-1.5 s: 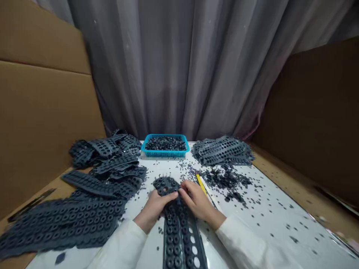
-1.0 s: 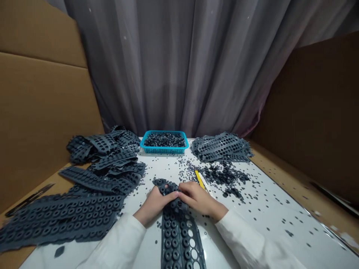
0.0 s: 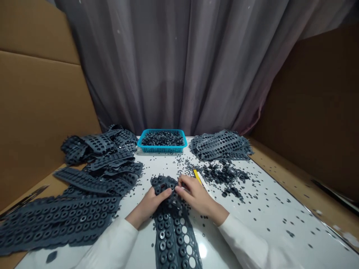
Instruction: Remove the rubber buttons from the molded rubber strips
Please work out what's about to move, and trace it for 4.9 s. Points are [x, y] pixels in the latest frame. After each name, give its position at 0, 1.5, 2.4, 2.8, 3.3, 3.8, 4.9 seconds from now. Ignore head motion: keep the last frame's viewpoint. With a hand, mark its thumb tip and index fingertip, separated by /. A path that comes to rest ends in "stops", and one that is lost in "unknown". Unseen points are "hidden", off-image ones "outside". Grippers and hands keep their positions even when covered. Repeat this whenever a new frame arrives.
dark molded rubber strip: [173, 224] [172, 219] [173, 221] [170, 218] [173, 219] [173, 222] [169, 215]
left hand: [170, 188]/[172, 185] [169, 185]/[168, 180] [168, 182]/[171, 179] [161, 180]/[164, 186] [171, 193]/[170, 184] [171, 185]/[170, 191] [167, 178]/[167, 184]
right hand: [177, 186]/[182, 190] [187, 173]/[188, 177] [178, 180]/[189, 191] [198, 160]/[195, 169] [175, 189]/[184, 192] [179, 184]/[184, 191] [174, 169]/[177, 177]

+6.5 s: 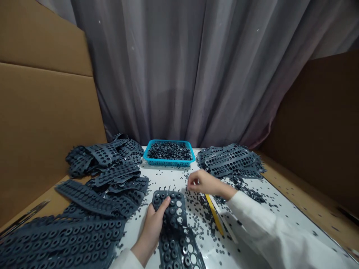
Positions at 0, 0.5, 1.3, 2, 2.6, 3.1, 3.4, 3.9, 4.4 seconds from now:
dark molded rubber strip: [176, 233] [177, 234] [181, 252] [178, 248] [182, 255] [183, 261] [184, 257] [185, 250] [184, 248]
left hand: [168, 197]/[163, 194] [173, 200]/[169, 198] [179, 207]/[175, 215] [174, 201]/[171, 204] [181, 214]/[179, 217] [186, 221]/[185, 225] [182, 210]/[183, 215] [169, 195]/[167, 209] [176, 202]/[173, 198]
right hand: [190, 185]/[189, 188] [184, 185]/[187, 186] [192, 217]/[205, 231] [206, 206]/[209, 222] [186, 210]/[189, 216] [183, 229]/[196, 232] [182, 218]/[195, 232] [191, 196]/[196, 210] [203, 189]/[206, 196]

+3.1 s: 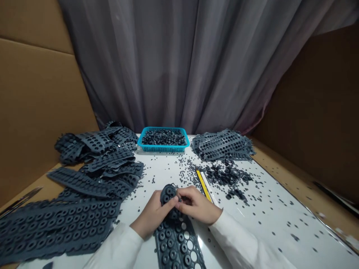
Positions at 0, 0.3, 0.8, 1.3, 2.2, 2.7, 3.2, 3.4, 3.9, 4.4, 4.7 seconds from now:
dark molded rubber strip: [175, 230] [175, 227] [176, 221] [176, 220] [180, 228] [179, 227] [183, 219] [184, 220] [185, 228] [179, 228] [179, 226]
left hand: [178, 197]/[177, 201] [174, 188]/[176, 193] [162, 176]/[160, 189] [169, 182]/[167, 179] [175, 190]/[176, 195] unknown
right hand: [175, 205]/[187, 206] [175, 195]/[186, 206] [183, 176]/[188, 188] [195, 169]/[197, 176] [175, 197]/[187, 202] [180, 180]/[185, 191] [200, 168]/[198, 171] [186, 178]/[185, 180] [175, 202]/[192, 206] [175, 180]/[184, 189] [183, 173]/[188, 184]

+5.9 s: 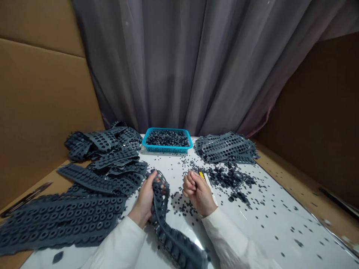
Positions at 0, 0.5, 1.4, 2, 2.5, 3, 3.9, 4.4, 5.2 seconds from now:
dark molded rubber strip: [166, 230] [170, 220] [159, 221] [161, 198] [159, 202] [177, 211] [179, 229] [175, 228] [181, 216]
left hand: [159, 170]/[158, 181] [174, 180]/[172, 181] [163, 172]/[161, 181] [160, 174]/[157, 178] [158, 175]/[157, 176] [151, 183]/[170, 181] [181, 191]/[179, 201] [177, 182]/[176, 185] [177, 187]/[174, 184]
right hand: [191, 170]/[194, 183] [177, 185]/[180, 193] [190, 170]/[191, 181] [175, 123]/[176, 123] [176, 134]/[176, 135] [184, 185]/[183, 186] [181, 194]/[189, 203] [180, 184]/[185, 197] [199, 185]/[201, 184]

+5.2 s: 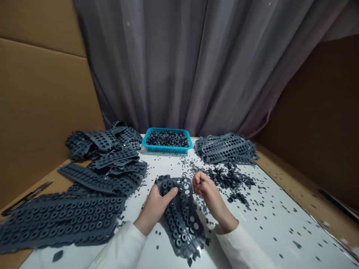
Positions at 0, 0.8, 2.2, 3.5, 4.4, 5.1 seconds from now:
dark molded rubber strip: [179, 217] [179, 219] [162, 191] [174, 212] [175, 209] [173, 194]
left hand: [176, 187]/[173, 184] [178, 187]/[177, 193] [157, 171]/[154, 171] [179, 198]/[178, 206] [168, 182]/[167, 186] [172, 192]/[173, 185]
right hand: [198, 186]/[200, 185] [181, 189]/[184, 198] [195, 183]/[188, 180] [181, 200]/[185, 203] [195, 180]/[201, 196] [211, 175]/[204, 192]

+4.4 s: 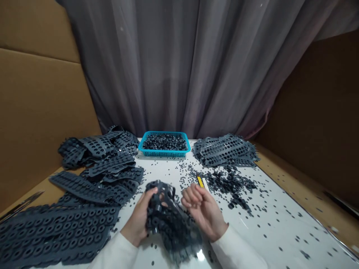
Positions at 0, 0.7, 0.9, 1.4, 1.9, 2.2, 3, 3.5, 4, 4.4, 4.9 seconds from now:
dark molded rubber strip: [171, 220] [169, 203] [168, 201] [169, 202] [171, 203] [170, 202] [174, 224] [172, 224] [167, 209] [175, 215] [173, 223]
left hand: [163, 190]/[162, 194] [168, 202]/[169, 193] [167, 202]/[173, 193] [168, 195]/[170, 189] [170, 198]/[167, 192] [175, 202]/[176, 200] [174, 197]/[174, 197] [168, 190]/[169, 193] [163, 185]/[163, 187] [178, 200]/[179, 194] [181, 213]/[183, 208]
right hand: [192, 188]/[198, 204] [208, 182]/[202, 200] [209, 183]/[203, 203] [206, 187]/[200, 204] [195, 189]/[191, 195] [182, 205]/[188, 210] [183, 194]/[189, 208] [196, 178]/[197, 192] [199, 178]/[190, 180] [179, 197]/[189, 202] [178, 209]/[192, 223]

